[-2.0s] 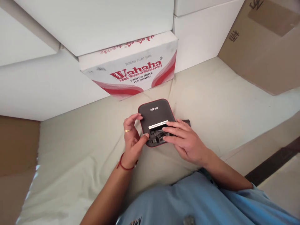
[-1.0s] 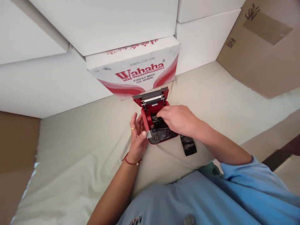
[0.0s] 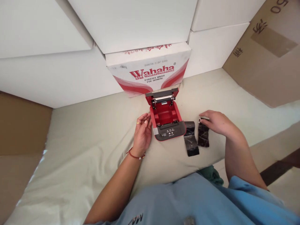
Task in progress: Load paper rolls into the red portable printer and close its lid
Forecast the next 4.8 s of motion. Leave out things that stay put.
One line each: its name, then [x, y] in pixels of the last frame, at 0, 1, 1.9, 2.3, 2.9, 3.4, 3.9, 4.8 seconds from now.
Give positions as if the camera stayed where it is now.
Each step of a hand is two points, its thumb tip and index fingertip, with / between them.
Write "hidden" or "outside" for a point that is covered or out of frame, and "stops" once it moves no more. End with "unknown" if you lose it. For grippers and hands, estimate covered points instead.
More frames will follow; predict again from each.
black paper roll: [190, 131] [167, 117] [165, 117] [165, 117] hidden hidden hidden [163, 122]
left hand: [147, 120]/[146, 115] [148, 120]/[146, 116] [166, 142]/[164, 127] [165, 135]/[172, 130] [166, 135]/[171, 131] [153, 128]/[154, 115] [158, 127]/[143, 105] [156, 129]/[148, 109]
right hand: [202, 119]/[198, 117] [171, 116]/[166, 112] [186, 89]/[183, 92] [183, 86]/[181, 78] [177, 124]/[174, 119] [172, 124]/[172, 118] [180, 141]/[173, 134] [160, 112]/[161, 115]

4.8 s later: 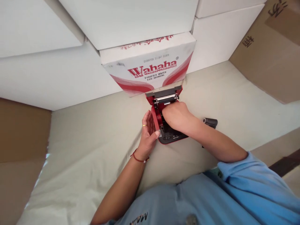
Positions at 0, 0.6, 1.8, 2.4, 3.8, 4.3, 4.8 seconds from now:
black paper roll: [210, 123] [210, 123] [198, 135] [167, 117] hidden hidden hidden
black paper roll: [166, 123] [205, 129] [188, 151] stops
left hand: [159, 132]/[149, 110] [153, 124]/[143, 137] [150, 124]/[146, 125] [163, 147]/[165, 132] [159, 141]/[156, 126] [157, 132]/[153, 120] [159, 131]/[140, 109]
right hand: [163, 113]/[164, 115] [204, 130]/[202, 129] [206, 135]/[193, 127] [171, 112]/[166, 111] [179, 128]/[174, 118] [179, 130]/[174, 119] [181, 144]/[174, 141]

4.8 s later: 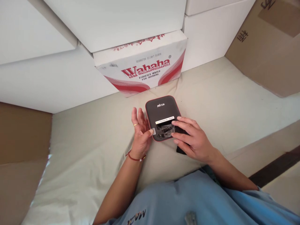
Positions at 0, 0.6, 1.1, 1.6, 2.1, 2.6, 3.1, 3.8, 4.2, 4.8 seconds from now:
black paper roll: hidden [161, 120] [172, 117] [204, 122] [208, 118] stops
black paper roll: [181, 150] [181, 150] [181, 150] [181, 150] [205, 138] [163, 116] [160, 116] [163, 120] hidden hidden
left hand: [154, 129]/[134, 109] [144, 124]/[141, 127] [138, 121]/[137, 136] [145, 122]/[137, 135] [147, 123]/[142, 124] [148, 123]/[145, 124] [159, 148]/[161, 136] [163, 138]/[166, 136] [162, 138]/[163, 134] [154, 132]/[148, 122]
right hand: [174, 141]/[168, 138] [166, 110]/[165, 114] [177, 120]/[173, 113] [199, 116]/[196, 112] [208, 138]/[198, 133] [165, 113]/[161, 110] [163, 112]/[160, 110] [173, 101]/[166, 98] [172, 127]/[169, 119] [171, 125]/[169, 119]

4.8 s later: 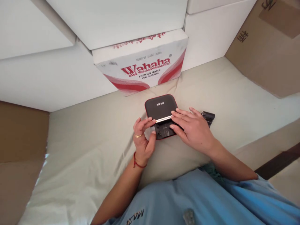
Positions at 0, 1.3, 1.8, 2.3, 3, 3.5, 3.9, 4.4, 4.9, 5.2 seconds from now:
black paper roll: [209, 117] [209, 117] [209, 117] [209, 117] [212, 124] [168, 117] [161, 115] [160, 118] hidden hidden
black paper roll: hidden [160, 118] [157, 116] [190, 123] [183, 146] stops
left hand: [154, 131]/[148, 121] [144, 121]/[142, 119] [149, 122]/[144, 127] [147, 120]/[144, 134] [149, 120]/[144, 132] [144, 137]/[146, 129] [164, 144]/[167, 133] [166, 141]/[168, 134] stops
right hand: [172, 124]/[169, 118] [164, 110]/[163, 113] [167, 115]/[166, 111] [195, 119]/[197, 118] [213, 124]/[210, 120] [172, 118]/[165, 112] [165, 111]/[158, 108] [172, 88]/[168, 79] [178, 119]/[172, 116] [169, 124]/[169, 116]

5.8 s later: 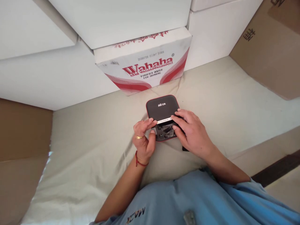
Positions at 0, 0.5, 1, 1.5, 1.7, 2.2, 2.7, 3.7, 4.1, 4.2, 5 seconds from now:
black paper roll: hidden hidden [163, 119] [163, 117] [188, 114] [207, 122] stops
black paper roll: [185, 148] [185, 148] [185, 148] [185, 148] [185, 148] [191, 125] [215, 132] [162, 116] [162, 117] [162, 116] hidden
left hand: [152, 131]/[152, 122] [155, 129]/[135, 107] [155, 130]/[143, 109] [155, 129]/[147, 109] [155, 129]/[147, 109] [154, 129]/[147, 110] [154, 129]/[148, 109] [153, 135]/[146, 119] [166, 141]/[172, 136] [165, 139]/[171, 135] [162, 141]/[160, 130]
right hand: [174, 125]/[168, 118] [182, 139]/[174, 135] [169, 112]/[168, 114] [168, 113]/[164, 111] [190, 118]/[185, 110] [197, 120]/[192, 116] [206, 129]/[199, 118] [168, 112]/[163, 108] [194, 98]/[189, 93] [180, 99]/[176, 85] [174, 120]/[168, 120]

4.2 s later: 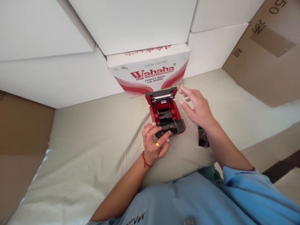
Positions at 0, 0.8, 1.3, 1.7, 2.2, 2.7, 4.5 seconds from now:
black paper roll: [203, 134] [203, 134] [203, 134] [203, 134] [203, 134] [203, 134] [219, 139]
black paper roll: [165, 116] hidden hidden hidden [165, 116] [164, 119] [189, 140]
left hand: [166, 138]/[172, 134] [163, 139]/[162, 128] [156, 128]/[149, 116] [157, 129]/[140, 108] [157, 128]/[147, 111] [156, 129]/[151, 111] [156, 127]/[151, 111]
right hand: [181, 101]/[178, 89] [175, 120]/[169, 119] [174, 126]/[169, 124] [176, 142]/[169, 138] [169, 124]/[169, 127] [167, 110]/[166, 113] [198, 123]/[195, 114]

